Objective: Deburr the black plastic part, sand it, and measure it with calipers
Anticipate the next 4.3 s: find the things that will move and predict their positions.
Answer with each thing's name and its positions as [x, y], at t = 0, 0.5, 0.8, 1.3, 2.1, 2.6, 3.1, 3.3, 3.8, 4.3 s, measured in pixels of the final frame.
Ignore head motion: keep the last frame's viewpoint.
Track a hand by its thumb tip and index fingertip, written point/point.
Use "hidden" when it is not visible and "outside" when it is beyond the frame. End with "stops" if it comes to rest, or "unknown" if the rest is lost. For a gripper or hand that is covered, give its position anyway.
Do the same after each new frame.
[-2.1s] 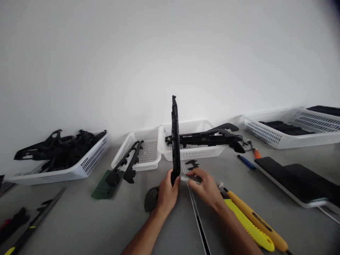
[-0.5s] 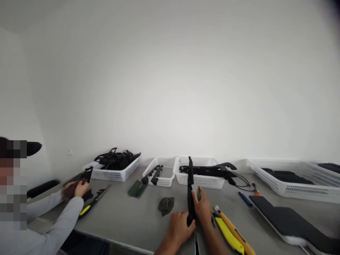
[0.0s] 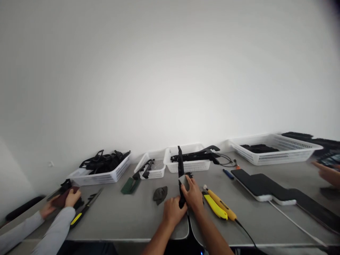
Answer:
grey sanding block: [184, 182] [184, 185] [184, 185] [183, 190] [185, 189] [180, 186] [182, 188] [183, 192] [183, 185] [186, 186]
left hand: [184, 202]/[181, 202] [186, 201]/[183, 201] [185, 206]/[183, 203] [187, 211]/[186, 206] [186, 206]/[186, 203] [186, 206]/[184, 204] [183, 206]/[181, 204] [183, 204]/[182, 202] stops
right hand: [183, 183]/[184, 174] [185, 191]/[180, 179] [184, 189]/[182, 179] [186, 196]/[182, 185] [185, 191]/[184, 184] [183, 191]/[182, 183] [183, 192]/[182, 184] [183, 195]/[181, 185] [186, 190]/[185, 182] [186, 189]/[187, 182]

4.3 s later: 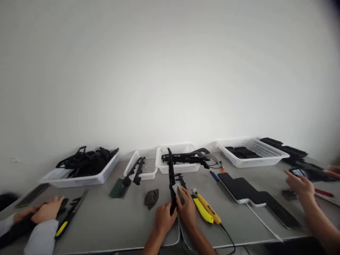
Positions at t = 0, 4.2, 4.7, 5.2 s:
long black plastic part: [172, 181] [171, 206] [166, 210] [172, 214]
left hand: [175, 209]/[174, 208] [172, 217]/[172, 208] [167, 210]/[169, 209] [173, 215]/[174, 213]
right hand: [179, 196]/[179, 187] [184, 201]/[179, 194] [182, 208]/[177, 210] unknown

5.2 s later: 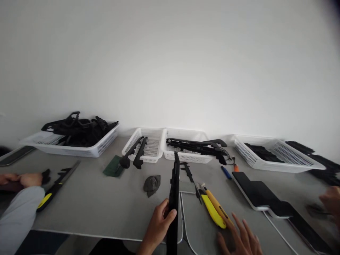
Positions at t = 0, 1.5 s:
long black plastic part: [173, 207] [165, 209]
left hand: [175, 209]/[175, 204] [170, 203]/[165, 188]

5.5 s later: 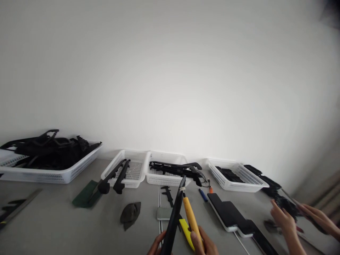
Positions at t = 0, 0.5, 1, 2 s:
orange-yellow corded rotary tool: [192, 220] [194, 218] [178, 245] outside
right hand: [283, 210]/[262, 201] [191, 230]/[190, 225] [265, 196]/[252, 201] [255, 201]/[264, 221]

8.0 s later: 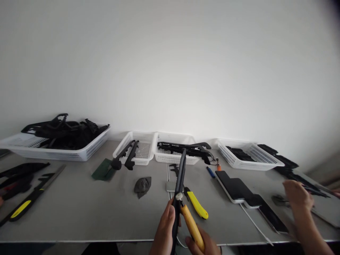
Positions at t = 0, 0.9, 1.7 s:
long black plastic part: [177, 203] [178, 208] [184, 209]
orange-yellow corded rotary tool: hidden [197, 190] [204, 195]
left hand: [170, 206]/[177, 200] [172, 217]/[180, 214] [174, 218]/[183, 214]

